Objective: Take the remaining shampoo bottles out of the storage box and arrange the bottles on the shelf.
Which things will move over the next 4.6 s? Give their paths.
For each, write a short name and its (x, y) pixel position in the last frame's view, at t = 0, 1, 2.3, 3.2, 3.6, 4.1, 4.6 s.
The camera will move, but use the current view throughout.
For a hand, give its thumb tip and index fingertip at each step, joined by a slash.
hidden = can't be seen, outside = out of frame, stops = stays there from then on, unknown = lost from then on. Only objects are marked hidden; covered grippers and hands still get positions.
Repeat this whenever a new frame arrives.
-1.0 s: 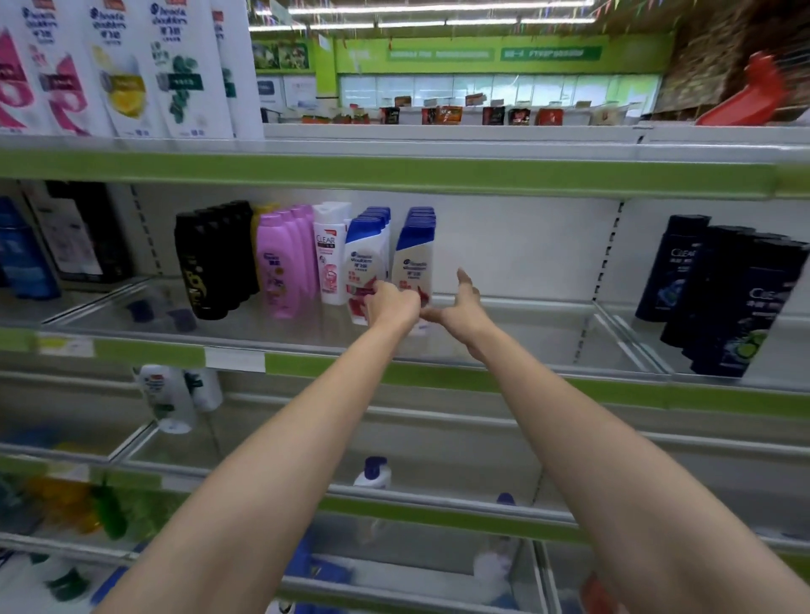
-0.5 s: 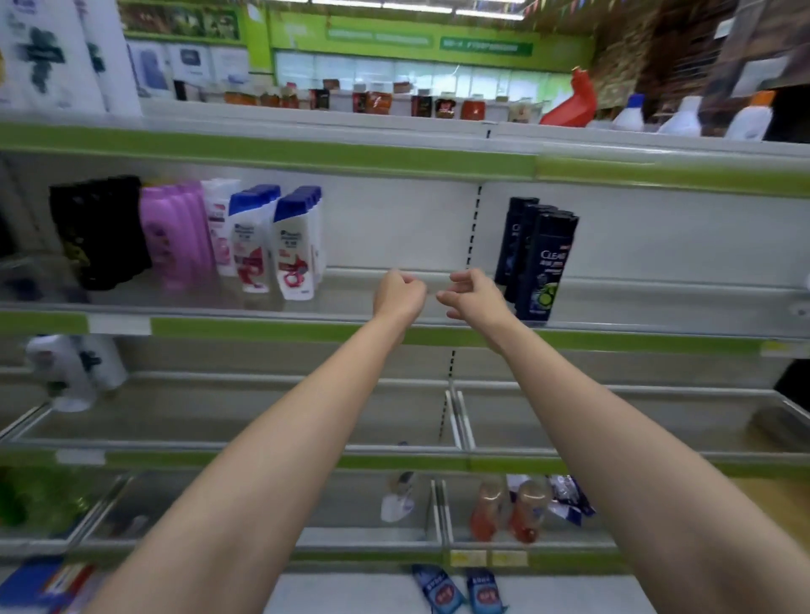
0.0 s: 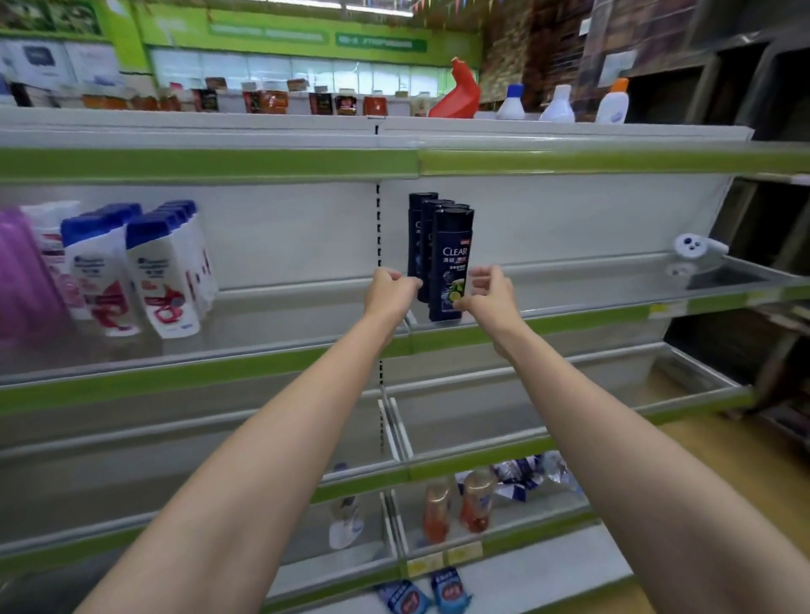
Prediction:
bunch of dark blue Clear shampoo bottles: (444, 260) (439, 255) (355, 262) (256, 264) (255, 260) (242, 259) (239, 261)
left hand: (417, 280)/(406, 277) (452, 285)/(444, 261) (331, 227)/(368, 235) (211, 244)/(243, 250) (279, 284)/(242, 259) (262, 275)/(231, 251) (261, 274)/(230, 260)
right hand: (453, 303)/(466, 277) (457, 276)/(447, 246) (360, 231)/(340, 239) (264, 238)/(241, 247) (260, 235)/(230, 242) (246, 236)/(218, 244) (253, 237)/(225, 245)

